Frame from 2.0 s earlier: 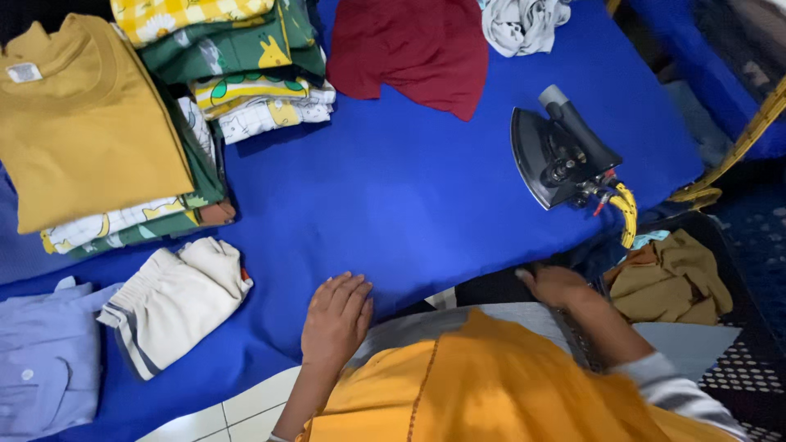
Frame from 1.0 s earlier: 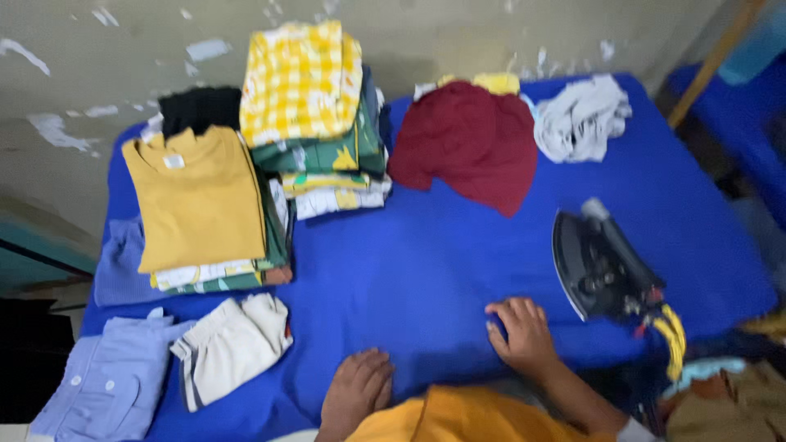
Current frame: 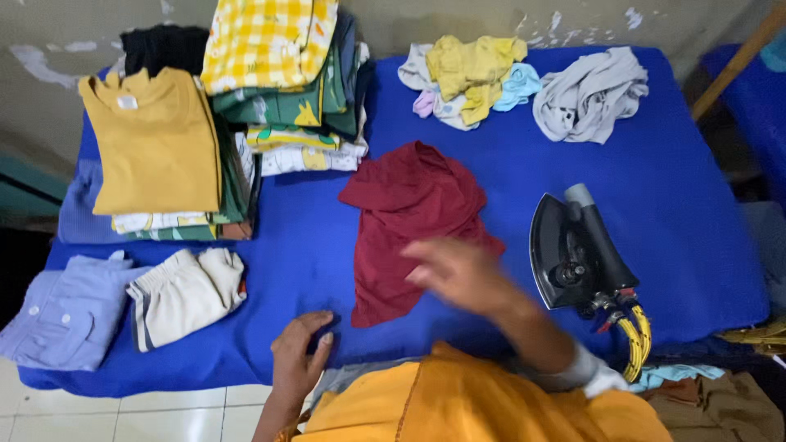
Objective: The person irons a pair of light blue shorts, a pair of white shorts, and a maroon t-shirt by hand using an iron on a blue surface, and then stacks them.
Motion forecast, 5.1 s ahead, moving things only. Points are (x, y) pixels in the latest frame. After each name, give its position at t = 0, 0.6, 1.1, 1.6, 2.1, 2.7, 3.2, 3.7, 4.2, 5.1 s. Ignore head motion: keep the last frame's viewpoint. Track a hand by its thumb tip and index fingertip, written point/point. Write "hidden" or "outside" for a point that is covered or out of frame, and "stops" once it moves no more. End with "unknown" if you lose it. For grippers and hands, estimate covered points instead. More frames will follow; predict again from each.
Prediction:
maroon t-shirt: (411, 221) (416, 224) (400, 234) (410, 179) (391, 194) (364, 261) (421, 83) (436, 247) (289, 141) (441, 234)
black steam iron: (577, 252) (611, 227) (638, 225) stops
left hand: (328, 335)/(331, 320) (380, 308)/(377, 301) (346, 252)/(342, 232) (256, 159)/(270, 138) (184, 112)/(207, 98) (111, 127)/(134, 123) (150, 177)/(137, 155) (112, 231)/(114, 197) outside (365, 292)/(342, 294)
right hand: (413, 275)/(405, 254) (597, 201)/(619, 172) (464, 239)/(457, 224) (571, 136)/(528, 150) (659, 301)/(649, 269) (598, 374)/(663, 375) (701, 128)/(704, 111) (780, 82)/(769, 60) outside (515, 284)/(516, 260)

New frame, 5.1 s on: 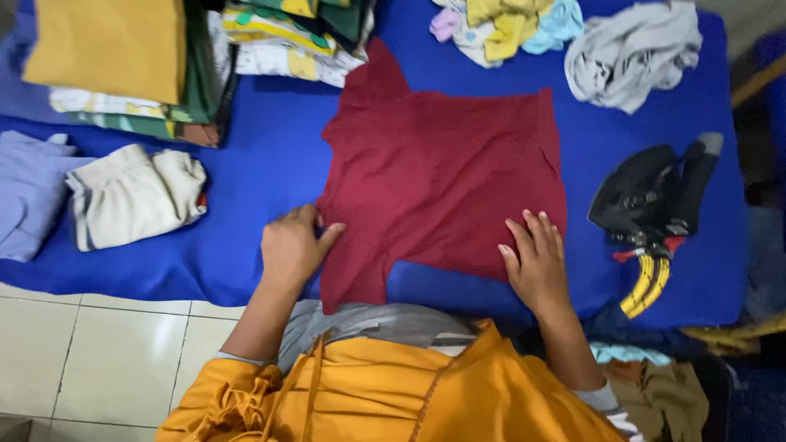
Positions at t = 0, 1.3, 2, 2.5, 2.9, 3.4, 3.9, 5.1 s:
maroon t-shirt: (436, 178) (437, 185) (416, 197) (413, 198) (348, 333) (493, 100) (431, 181) (439, 162)
left hand: (342, 228)/(317, 226) (320, 238)/(307, 234) (299, 253)/(306, 226) (303, 239)/(301, 229) (197, 273)/(183, 235) (245, 82)/(269, 48) (314, 215)/(300, 192) (370, 128)/(369, 107)
right hand: (502, 246)/(508, 222) (548, 286)/(558, 286) (541, 282)/(551, 262) (541, 282)/(527, 260) unknown

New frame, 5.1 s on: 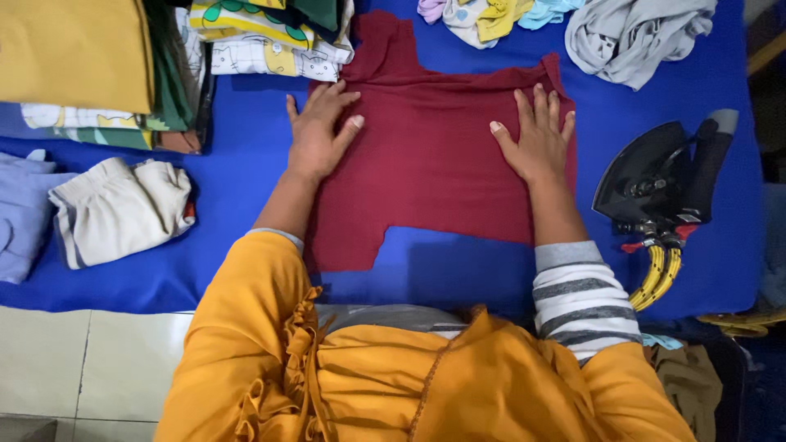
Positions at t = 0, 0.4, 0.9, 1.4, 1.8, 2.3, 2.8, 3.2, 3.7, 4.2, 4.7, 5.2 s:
maroon t-shirt: (436, 153) (442, 154) (435, 167) (428, 161) (420, 164) (420, 164) (420, 164) (420, 164) (420, 164) (441, 159) (419, 231) (427, 230)
black steam iron: (661, 178) (661, 178) (661, 178) (661, 178) (661, 178) (658, 177) (360, 237) (341, 267) (519, 197) (687, 199) stops
left hand: (360, 120)/(359, 97) (346, 214)/(352, 193) (342, 237)/(346, 189) (373, 251)/(377, 211) (341, 250)/(335, 200) (214, 290)/(216, 280) (211, 300)/(208, 296) (201, 302)/(196, 299) (289, 207)/(285, 196) (316, 201)/(311, 196) (269, 290)/(255, 269) (346, 145)/(325, 132)
right hand: (494, 126)/(518, 93) (367, 259)/(356, 237) (365, 317)/(346, 272) (453, 223)/(460, 183) (569, 184)/(583, 158) (676, 153)/(674, 171) (323, 224)/(341, 205) (305, 287)/(320, 260) (507, 163)/(520, 150) (678, 179)/(679, 184) (553, 316)/(546, 294) (529, 162)/(543, 149)

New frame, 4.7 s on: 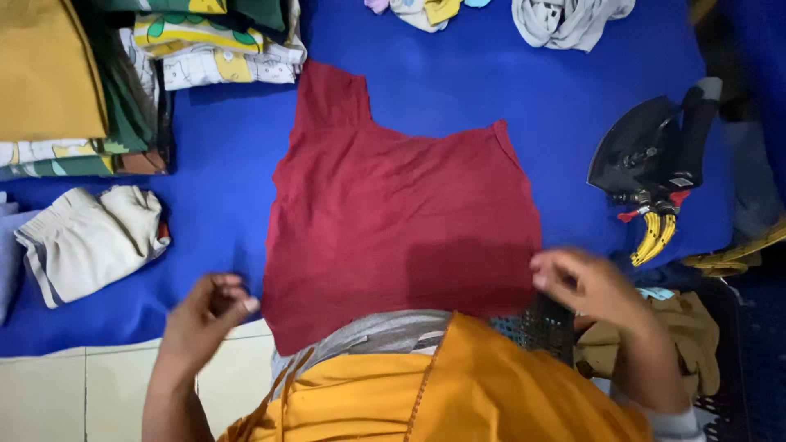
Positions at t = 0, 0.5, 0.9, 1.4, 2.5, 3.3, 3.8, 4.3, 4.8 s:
maroon t-shirt: (399, 221) (410, 221) (403, 220) (399, 191) (392, 180) (385, 201) (376, 213) (375, 207) (374, 194)
black steam iron: (651, 150) (651, 150) (651, 150) (651, 150) (651, 150) (632, 157) (301, 154) (278, 180) (469, 185)
left hand: (258, 302)/(242, 284) (315, 148)/(293, 138) (306, 137)/(293, 143) (297, 100)/(272, 93) (347, 238)/(329, 187) (294, 282)/(281, 255) (288, 291)/(269, 282) (286, 297)/(270, 290) (273, 272)/(262, 276)
right hand: (540, 283)/(531, 264) (498, 139)/(509, 126) (538, 111)/(527, 117) (512, 81)/(525, 92) (447, 240)/(457, 190) (659, 127)/(658, 142) (265, 142)/(291, 103) (236, 178)/(260, 157) (455, 161)/(468, 159)

